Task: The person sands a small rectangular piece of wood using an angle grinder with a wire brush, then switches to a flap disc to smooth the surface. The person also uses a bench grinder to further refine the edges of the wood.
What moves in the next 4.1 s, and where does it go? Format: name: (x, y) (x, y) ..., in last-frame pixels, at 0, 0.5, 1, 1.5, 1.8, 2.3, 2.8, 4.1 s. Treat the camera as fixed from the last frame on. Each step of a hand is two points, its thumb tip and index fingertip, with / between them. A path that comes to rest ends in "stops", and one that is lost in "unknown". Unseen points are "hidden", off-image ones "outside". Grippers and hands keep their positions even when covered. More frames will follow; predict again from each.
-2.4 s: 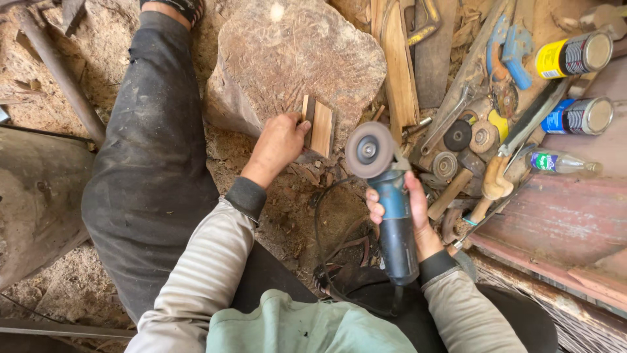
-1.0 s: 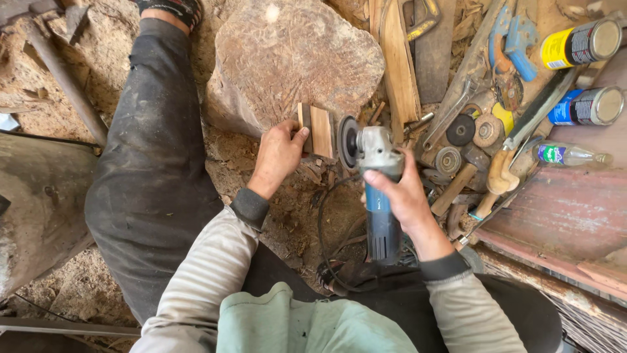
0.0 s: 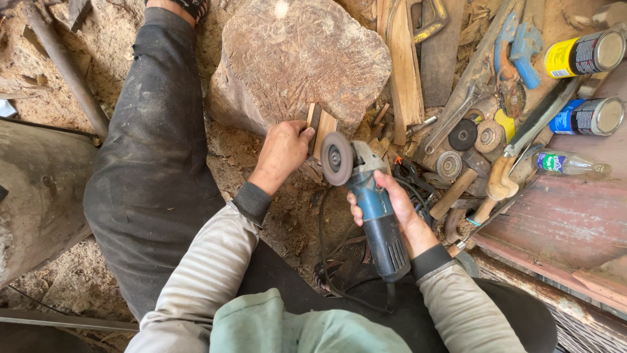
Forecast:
blue angle grinder: (372, 203) (391, 187) (403, 184) (392, 185) (386, 178) (378, 175) (375, 167) (374, 169)
small rectangular wood piece: (321, 131) (318, 125) (328, 123) (325, 150) (326, 151) (331, 154) stops
left hand: (311, 129)/(306, 125) (308, 130)/(306, 128) (310, 119)/(316, 91) (313, 153)/(302, 148) (318, 157)/(322, 159) (325, 161)/(324, 160) stops
right hand: (380, 172)/(355, 187) (383, 172)/(394, 151) (395, 165)/(424, 148) (375, 170)/(416, 149) (362, 176)/(404, 147) (355, 179)/(395, 146) (352, 169)/(392, 139) (348, 168)/(390, 135)

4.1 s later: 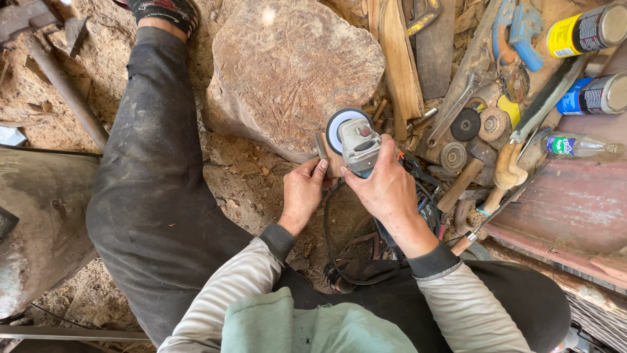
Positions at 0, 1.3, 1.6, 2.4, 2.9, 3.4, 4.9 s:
blue angle grinder: (372, 169) (402, 170) (375, 179) (362, 180) (362, 189) (356, 162) (355, 153)
small rectangular wood piece: (329, 156) (312, 143) stops
left hand: (325, 162)/(324, 158) (305, 148)/(294, 144) (305, 148)/(301, 150) (305, 147)/(303, 146) (303, 143)/(302, 144) stops
right hand: (346, 170)/(386, 133) (375, 165)/(420, 137) (352, 181)/(393, 144) (341, 185)/(379, 147) (341, 195)/(378, 155) (334, 166)/(371, 129) (331, 155)/(366, 118)

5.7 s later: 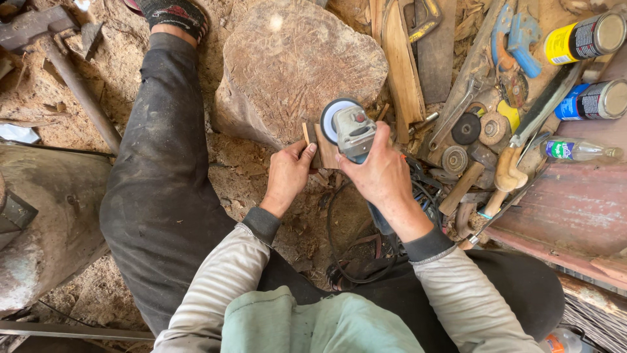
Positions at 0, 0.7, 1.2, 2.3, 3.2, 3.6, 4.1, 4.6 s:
blue angle grinder: (363, 157) (405, 163) (437, 185) (417, 154) (340, 82) (334, 81) (361, 122) (361, 122)
small rectangular wood piece: (319, 145) (287, 109) (327, 133) (303, 133) (281, 84) stops
left hand: (314, 146)/(312, 144) (291, 124)/(282, 122) (314, 154)/(308, 107) (296, 143)/(296, 139) (266, 132)/(239, 97) (60, 319)/(47, 313) (92, 351)/(94, 337) (205, 227)/(206, 215)
right hand: (341, 157)/(377, 124) (379, 155)/(424, 127) (432, 176)/(463, 149) (455, 135)/(404, 141) (319, 105)/(354, 97) (317, 124)/(355, 108) outside (460, 296)/(457, 296)

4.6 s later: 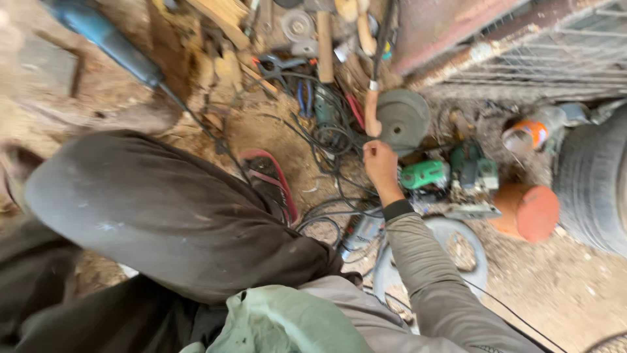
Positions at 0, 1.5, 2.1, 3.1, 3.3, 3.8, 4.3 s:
white plug with thin cord: hidden hidden (335, 168) (334, 170) (321, 162) (323, 169) (314, 164)
left hand: (40, 222)/(38, 214) (31, 240)/(24, 230) (24, 235)/(19, 226) (32, 243)/(26, 229) (31, 243)/(27, 229) (246, 88)/(245, 83) (310, 131)/(318, 143)
right hand: (366, 139)/(367, 141) (363, 159)/(366, 158) (340, 171)/(348, 170) (333, 178)/(343, 176) (320, 173)/(329, 171) (323, 175)/(329, 173) (312, 174)/(317, 170)

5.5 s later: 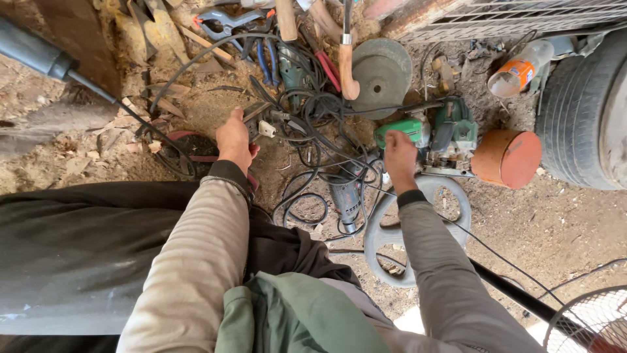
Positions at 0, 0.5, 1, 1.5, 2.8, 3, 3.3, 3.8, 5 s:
dusty power strip: (256, 117) (253, 117) (250, 121) (223, 127) (192, 102) (149, 109) (149, 109) (149, 109) (116, 92)
black power cord: (216, 44) (216, 44) (216, 44) (177, 47) (109, 32) (96, 31) (176, 18) outside (189, 73)
left hand: (237, 101)/(244, 123) (236, 100)/(239, 122) (237, 105)/(231, 118) (216, 105)/(224, 127) (221, 113)/(187, 82) (244, 55)/(251, 38) (156, 8)/(185, 16) outside (165, 76)/(167, 78)
right hand: (386, 124)/(384, 119) (338, 120)/(342, 116) (375, 123)/(391, 99) (176, 72)/(169, 61) (88, 51)/(99, 46) (77, 47)/(80, 32) (249, 83)/(231, 88) (291, 95)/(301, 84) (196, 87)/(205, 85)

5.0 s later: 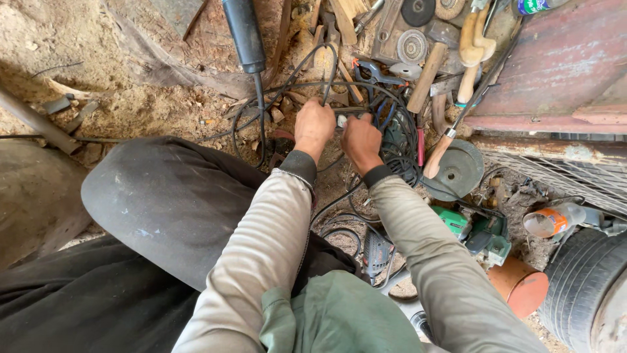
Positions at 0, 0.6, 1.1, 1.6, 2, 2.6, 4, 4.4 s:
small rectangular wood piece: (181, 12) (181, 12) (181, 12) (181, 12) (181, 12) (181, 12) outside outside
dusty power strip: (345, 116) (326, 121) (318, 125) (322, 132) (338, 155) hidden hidden hidden
black power cord: (324, 98) (323, 84) (307, 61) (299, 69) (246, 107) stops
left hand: (329, 101)/(322, 100) (320, 106)/(304, 94) (305, 75)/(278, 53) (301, 78)/(274, 56) (315, 73)/(288, 52) outside (78, 167)/(56, 145) outside
right hand: (340, 118)/(345, 120) (327, 118)/(337, 109) (322, 122)/(322, 113) (346, 102)/(355, 100) (365, 139)/(364, 131) outside outside outside

